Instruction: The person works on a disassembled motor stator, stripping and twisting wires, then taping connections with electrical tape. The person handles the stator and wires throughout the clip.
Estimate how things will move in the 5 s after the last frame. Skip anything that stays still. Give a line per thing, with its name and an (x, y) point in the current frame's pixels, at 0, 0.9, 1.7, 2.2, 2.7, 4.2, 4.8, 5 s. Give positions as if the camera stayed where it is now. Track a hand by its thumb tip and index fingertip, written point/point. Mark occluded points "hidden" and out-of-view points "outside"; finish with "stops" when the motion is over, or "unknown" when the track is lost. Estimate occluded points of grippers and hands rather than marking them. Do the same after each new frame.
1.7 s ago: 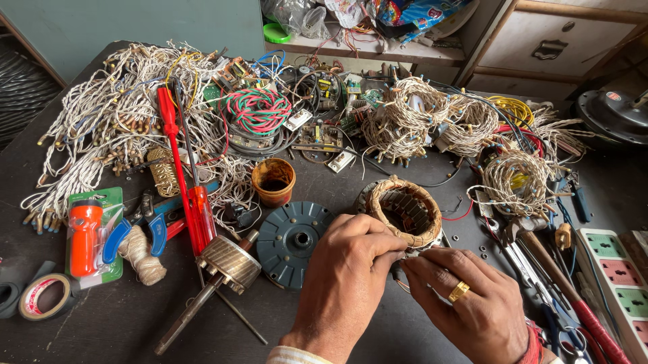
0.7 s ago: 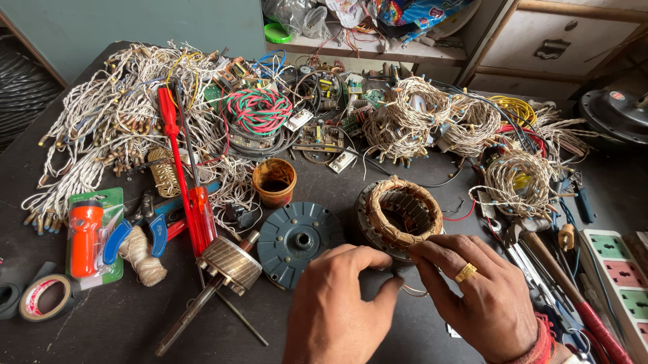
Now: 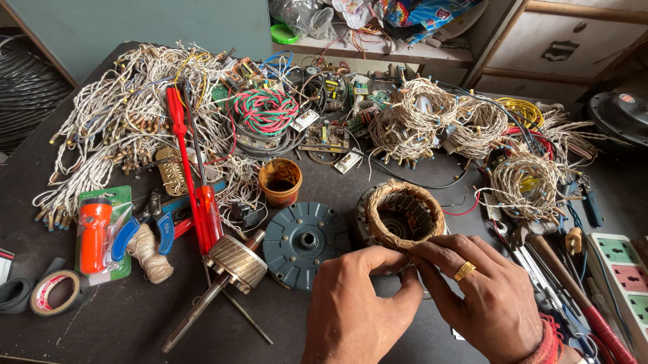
small green-handled metal tool: hidden hidden (476, 289) hidden hidden hidden hidden (485, 299)
left hand: (415, 271)/(405, 258) (404, 272)/(389, 273) (389, 234)/(386, 226) (384, 234)/(384, 223) (386, 235)/(387, 224) (396, 259)/(396, 247) stops
right hand: (421, 271)/(417, 249) (424, 270)/(423, 246) (432, 283)/(436, 254) (419, 279)/(401, 248) (418, 267)/(408, 244) (428, 280)/(421, 257) (454, 257)/(443, 262) (452, 276)/(455, 256)

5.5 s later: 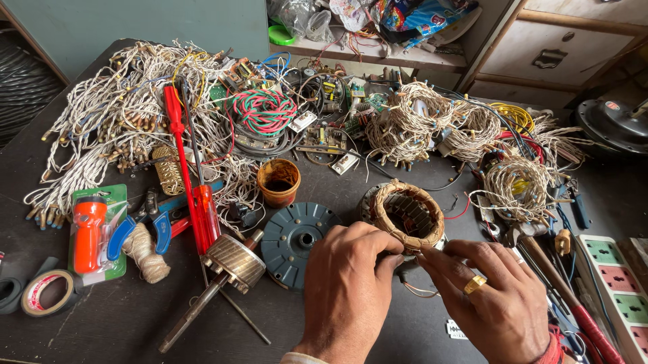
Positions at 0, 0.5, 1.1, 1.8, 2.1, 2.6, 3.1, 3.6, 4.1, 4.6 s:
left hand: (397, 260)/(392, 250) (398, 260)/(393, 250) (394, 259)/(391, 249) (394, 257)/(392, 248) (399, 258)/(392, 250) (393, 257)/(390, 247) (397, 258)/(389, 248) (406, 268)/(394, 244) (406, 251)/(398, 245) (402, 250)/(392, 249)
right hand: (432, 269)/(430, 250) (419, 265)/(429, 258) (429, 276)/(418, 250) (418, 267)/(424, 253) (439, 266)/(433, 264) (426, 273)/(412, 252) (433, 251)/(425, 257) (430, 266)/(416, 248) (421, 266)/(419, 246) (421, 272)/(419, 250)

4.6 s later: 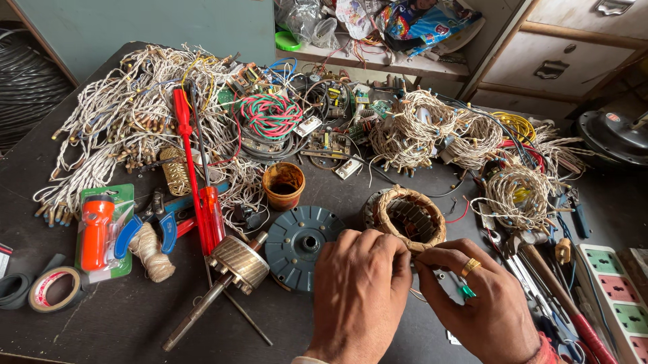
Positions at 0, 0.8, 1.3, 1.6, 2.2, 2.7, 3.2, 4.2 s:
small green-handled metal tool: (465, 288) (465, 290) (466, 295) (471, 296) hidden hidden (479, 296) hidden
left hand: (406, 257)/(396, 256) (401, 268)/(401, 249) (407, 268)/(399, 258) (404, 267)/(391, 263) (409, 256)/(399, 267) (413, 256)/(402, 266) (419, 267)/(409, 267) (398, 266)/(390, 270)
right hand: (424, 279)/(422, 258) (423, 281)/(425, 261) (420, 289)/(420, 268) (422, 289)/(425, 267) (423, 290)/(427, 271) (425, 290)/(432, 273) (431, 287)/(435, 266) (434, 287)/(440, 265)

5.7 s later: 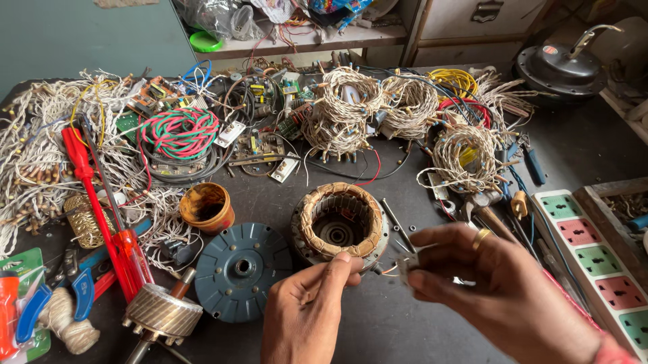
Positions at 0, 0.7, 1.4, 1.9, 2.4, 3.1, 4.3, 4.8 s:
double-edged razor blade: (409, 267) (379, 253) (381, 257) (404, 239) (378, 259) (379, 251) (387, 275) (383, 273)
left hand: (344, 254)/(356, 265) (356, 249)/(370, 268) (347, 236)/(367, 266) (327, 230)/(368, 263) (333, 236)/(372, 260) (320, 230)/(371, 256) (350, 241)/(369, 256) (374, 256)/(369, 255)
right hand: (425, 280)/(412, 251) (387, 260)/(388, 250) (385, 260)/(385, 250) (414, 257)/(409, 239) (391, 268)/(387, 253) (388, 262)/(384, 250) (398, 265)/(395, 268) (390, 263)/(383, 266)

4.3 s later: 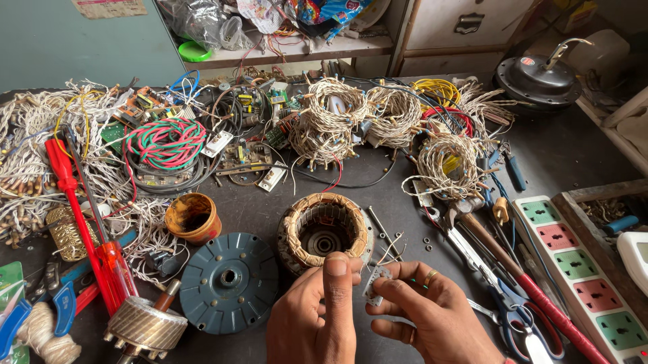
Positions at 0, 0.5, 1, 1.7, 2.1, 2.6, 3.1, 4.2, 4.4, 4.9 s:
double-edged razor blade: (376, 285) (371, 283) (374, 276) (381, 296) (387, 312) stops
left hand: (336, 253)/(357, 267) (359, 267)/(357, 265) (368, 267)/(361, 265) (335, 253)/(354, 273) (328, 247)/(349, 269) (332, 248)/(347, 266) (363, 267)/(359, 265) (350, 261)/(360, 263) (344, 262)/(348, 277) (347, 261)/(349, 280)
right hand: (386, 275)/(384, 278) (379, 273)/(372, 275) (379, 274)/(370, 272) (392, 295)/(397, 266) (366, 287)/(368, 259) (364, 284)/(361, 265) (385, 261)/(375, 268) (377, 265)/(368, 270) (390, 286)/(386, 263) (376, 278)/(375, 259)

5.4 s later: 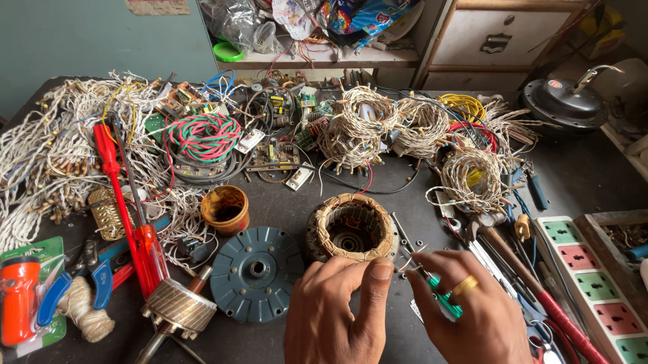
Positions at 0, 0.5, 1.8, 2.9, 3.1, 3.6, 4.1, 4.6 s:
right hand: (416, 281)/(420, 258) (406, 278)/(404, 264) (404, 279)/(403, 254) (409, 258)/(400, 269) (432, 255)/(414, 264) (405, 276)/(410, 258) (407, 277)/(411, 251) (418, 267)/(410, 259)

